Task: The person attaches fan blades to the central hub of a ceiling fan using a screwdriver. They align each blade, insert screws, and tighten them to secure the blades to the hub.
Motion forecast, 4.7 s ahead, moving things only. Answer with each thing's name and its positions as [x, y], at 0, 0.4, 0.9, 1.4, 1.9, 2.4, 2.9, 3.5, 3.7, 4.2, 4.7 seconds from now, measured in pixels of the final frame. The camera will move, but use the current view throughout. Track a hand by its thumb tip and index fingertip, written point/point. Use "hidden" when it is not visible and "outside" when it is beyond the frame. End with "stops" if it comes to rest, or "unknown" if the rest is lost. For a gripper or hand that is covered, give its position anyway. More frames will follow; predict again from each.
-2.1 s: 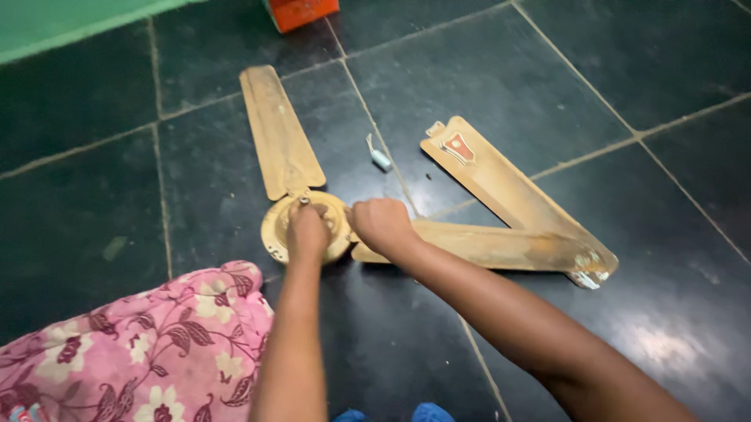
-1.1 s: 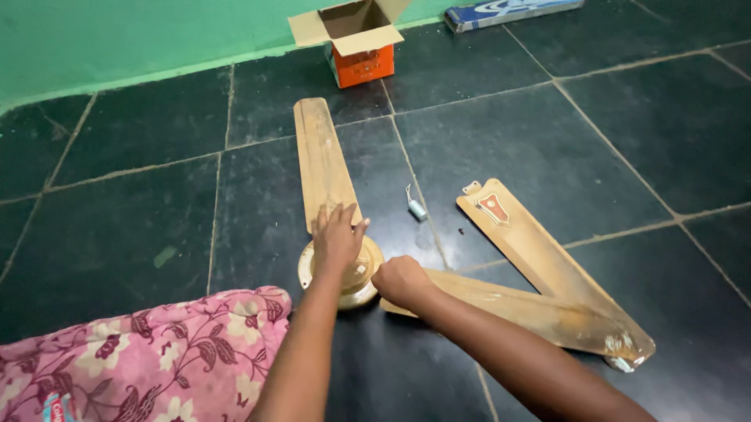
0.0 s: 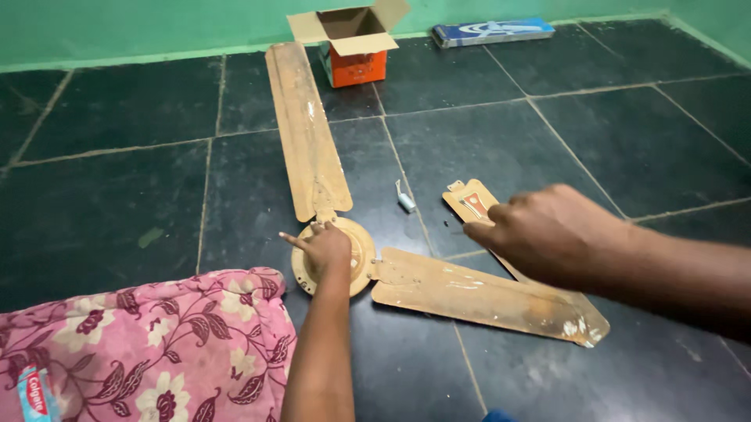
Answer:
small yellow screwdriver: [479, 215] [418, 235] [376, 250] [374, 252] hidden hidden hidden hidden hidden hidden hidden
left hand: [331, 233]/[320, 223] [324, 229]/[318, 221] [327, 222]/[324, 224] [330, 221]/[331, 227] [331, 220]/[332, 227] [334, 220]/[335, 228] [333, 219]/[335, 227] [340, 225]/[331, 226] [341, 226]/[334, 223] [351, 258]/[336, 231] [375, 296]/[334, 261]
right hand: [505, 242]/[485, 232] [402, 239]/[401, 240] [391, 259]/[377, 260] [387, 260]/[374, 261] [384, 253]/[379, 258] [388, 255]/[384, 260] [373, 262]/[379, 261] [376, 256]/[378, 257] [383, 261]/[384, 258] [386, 268]/[390, 264] [377, 266]/[387, 260]

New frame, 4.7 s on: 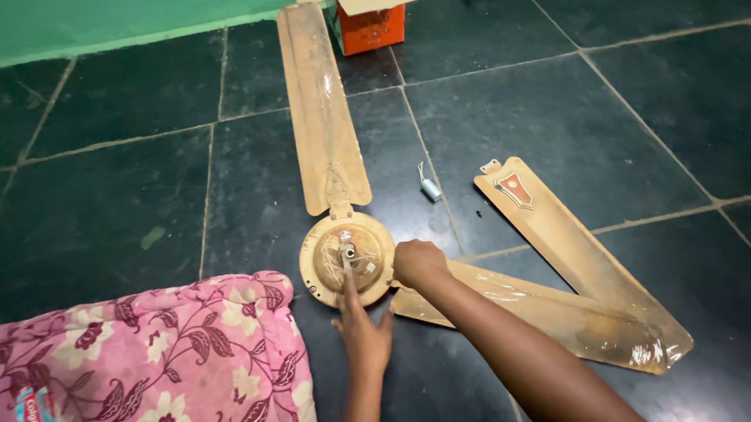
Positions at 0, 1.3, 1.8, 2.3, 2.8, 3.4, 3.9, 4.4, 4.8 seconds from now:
small yellow screwdriver: hidden [404, 263] [397, 267] [402, 252] [400, 257] hidden hidden hidden [375, 240]
left hand: [392, 310]/[345, 272] [400, 316]/[366, 277] unknown
right hand: [395, 273]/[406, 265] [406, 269]/[400, 262] [401, 272]/[395, 265] [407, 262]/[399, 253] [407, 264]/[397, 258] [400, 260]/[404, 257] [400, 261]/[403, 248] [396, 264]/[396, 256] [373, 256]/[369, 240]

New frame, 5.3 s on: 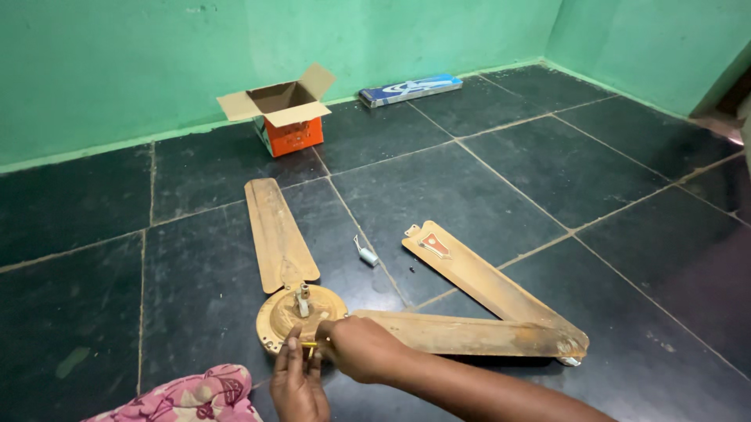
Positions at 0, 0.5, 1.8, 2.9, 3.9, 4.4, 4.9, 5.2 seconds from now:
small yellow screwdriver: [311, 343] [300, 353] [300, 348] [277, 356] [352, 307] [350, 310] [350, 311] [346, 316]
left hand: [292, 344]/[297, 331] [261, 355]/[269, 343] [307, 343]/[298, 314] [290, 349]/[279, 322] [350, 354]/[310, 338] [358, 354]/[323, 338] [321, 351]/[306, 330] [315, 356]/[303, 340]
right hand: [322, 351]/[325, 343] [326, 352]/[333, 352] [335, 353]/[328, 334] [306, 358]/[303, 341] [368, 301]/[355, 298] [370, 302]/[351, 300] [367, 302]/[352, 301] [354, 311]/[349, 310]

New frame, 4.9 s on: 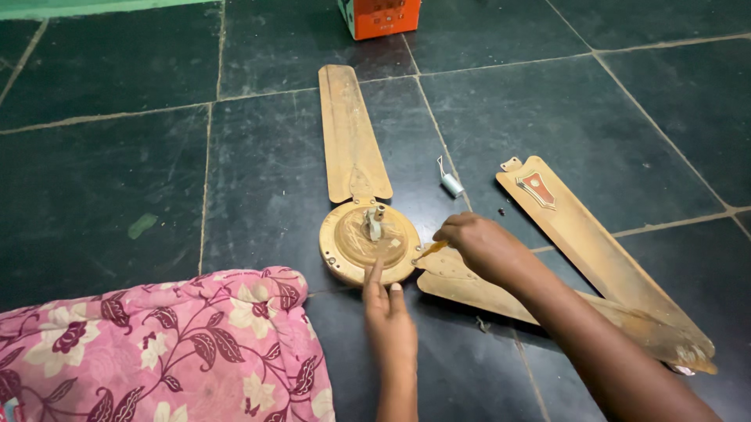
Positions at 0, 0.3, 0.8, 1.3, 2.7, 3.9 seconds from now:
left hand: [395, 284]/[380, 256] [385, 285]/[374, 265] [371, 289]/[349, 287] [365, 295]/[350, 284] [438, 302]/[395, 270] [438, 303]/[395, 273]
right hand: [457, 243]/[437, 237] [438, 249]/[432, 246] [429, 249]/[435, 248] [424, 255]/[434, 241] [441, 234]/[440, 230] [432, 224]/[433, 222]

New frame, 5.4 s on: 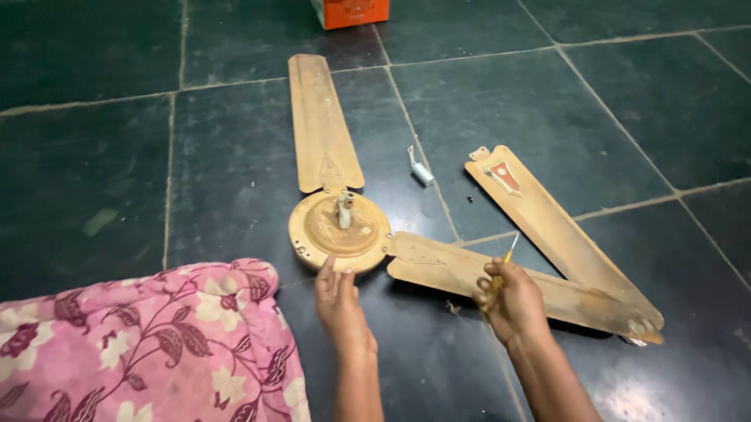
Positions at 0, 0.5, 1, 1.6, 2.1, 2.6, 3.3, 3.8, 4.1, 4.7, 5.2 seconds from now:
small yellow screwdriver: [502, 265] [528, 312] [531, 210] [479, 147] [439, 127] [356, 149] [341, 194] [367, 202] [364, 204] [342, 204] [349, 205]
left hand: [348, 271]/[334, 254] [326, 286]/[310, 272] [334, 284]/[308, 280] [338, 282]/[317, 281] [327, 292]/[329, 275] [324, 292]/[314, 285] [324, 293]/[310, 284] [306, 300]/[289, 295] [273, 310]/[262, 302] [300, 298]/[293, 287] [318, 300]/[310, 295]
right hand: [493, 269]/[496, 266] [502, 297]/[502, 299] [505, 211]/[516, 211] [458, 152]/[467, 153] [422, 137]/[429, 141] [339, 161]/[350, 151] [332, 192]/[340, 193] [355, 202]/[359, 204] [348, 201]/[354, 201] [341, 208]/[346, 199] [343, 206]/[341, 199]

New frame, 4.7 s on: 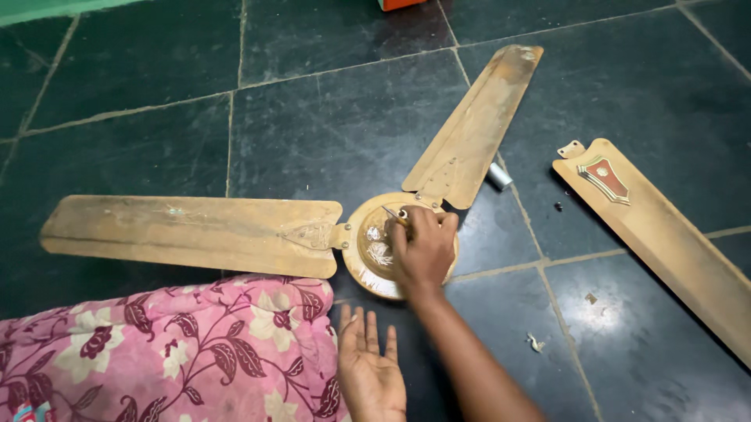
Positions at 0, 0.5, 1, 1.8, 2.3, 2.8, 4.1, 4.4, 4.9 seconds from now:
tan fan blade with red emblem: [669, 240] [669, 240] [669, 240] [706, 253] outside outside [671, 317] [638, 314] [676, 334]
small yellow screwdriver: [399, 219] [408, 221] [500, 208] [623, 192] [699, 166] [714, 142] outside [722, 313] [736, 300]
left hand: [352, 325]/[346, 307] [371, 324]/[364, 313] [370, 315]/[380, 309] [420, 308]/[431, 298] [489, 324]/[472, 298] [482, 301]/[465, 279] [505, 318]/[511, 309] [520, 337]/[510, 310] [509, 361]/[511, 329]
right hand: [398, 224]/[405, 214] [401, 223]/[399, 214] [416, 234]/[421, 202] [593, 208]/[644, 185] [720, 182]/[707, 168] [730, 164]/[719, 138] outside [745, 340]/[713, 301] [721, 329]/[699, 291]

